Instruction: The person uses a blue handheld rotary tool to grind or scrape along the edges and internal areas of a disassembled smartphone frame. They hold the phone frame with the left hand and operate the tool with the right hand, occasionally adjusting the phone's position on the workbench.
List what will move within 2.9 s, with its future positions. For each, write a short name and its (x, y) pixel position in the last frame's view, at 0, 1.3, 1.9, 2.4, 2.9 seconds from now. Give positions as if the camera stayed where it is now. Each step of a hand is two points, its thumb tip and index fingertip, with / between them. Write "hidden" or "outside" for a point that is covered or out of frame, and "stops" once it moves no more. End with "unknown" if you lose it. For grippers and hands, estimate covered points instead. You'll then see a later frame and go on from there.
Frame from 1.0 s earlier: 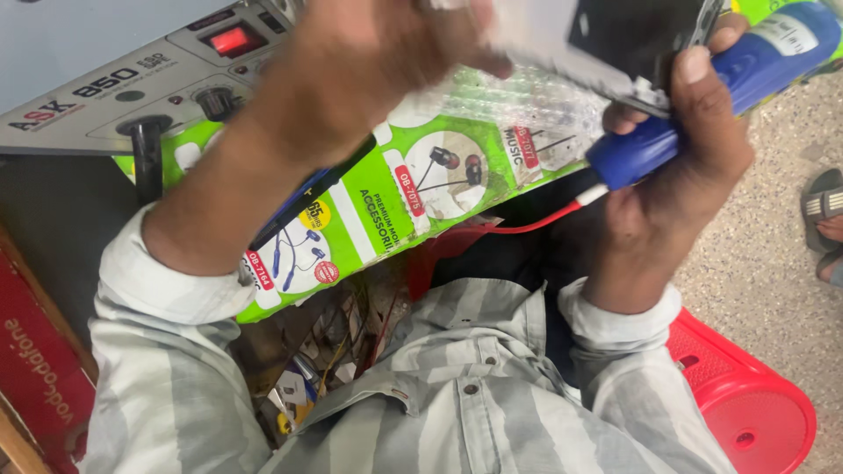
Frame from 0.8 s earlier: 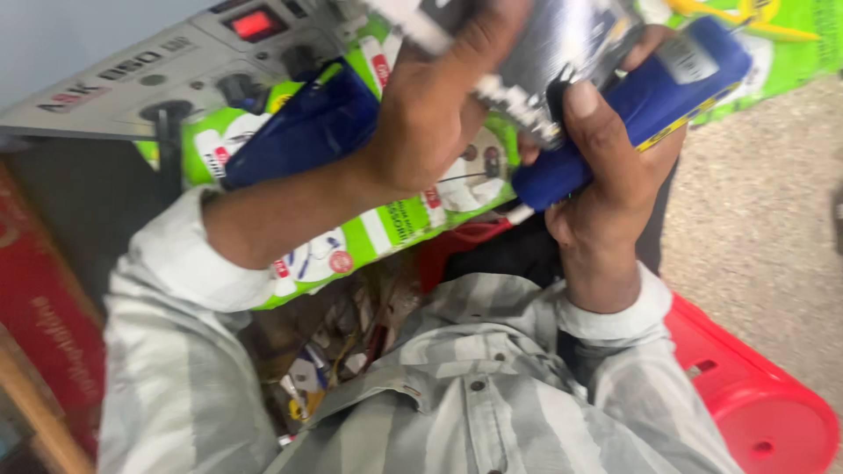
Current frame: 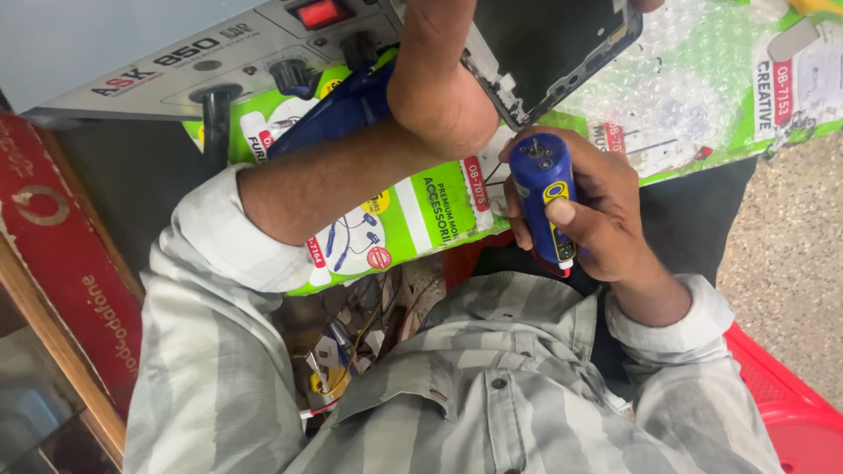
disassembled smartphone frame: (547, 46) (545, 54) (545, 61) (535, 65) (534, 60)
blue handheld rotary tool: (547, 198) (549, 199) (551, 200) (564, 193) (550, 201)
left hand: outside outside (474, 1)/(568, 0) outside/(579, 11) outside/(575, 9)
right hand: (555, 207)/(513, 159) (559, 207)/(518, 159) (561, 208)/(520, 166) (582, 193)/(538, 171) (561, 210)/(515, 173)

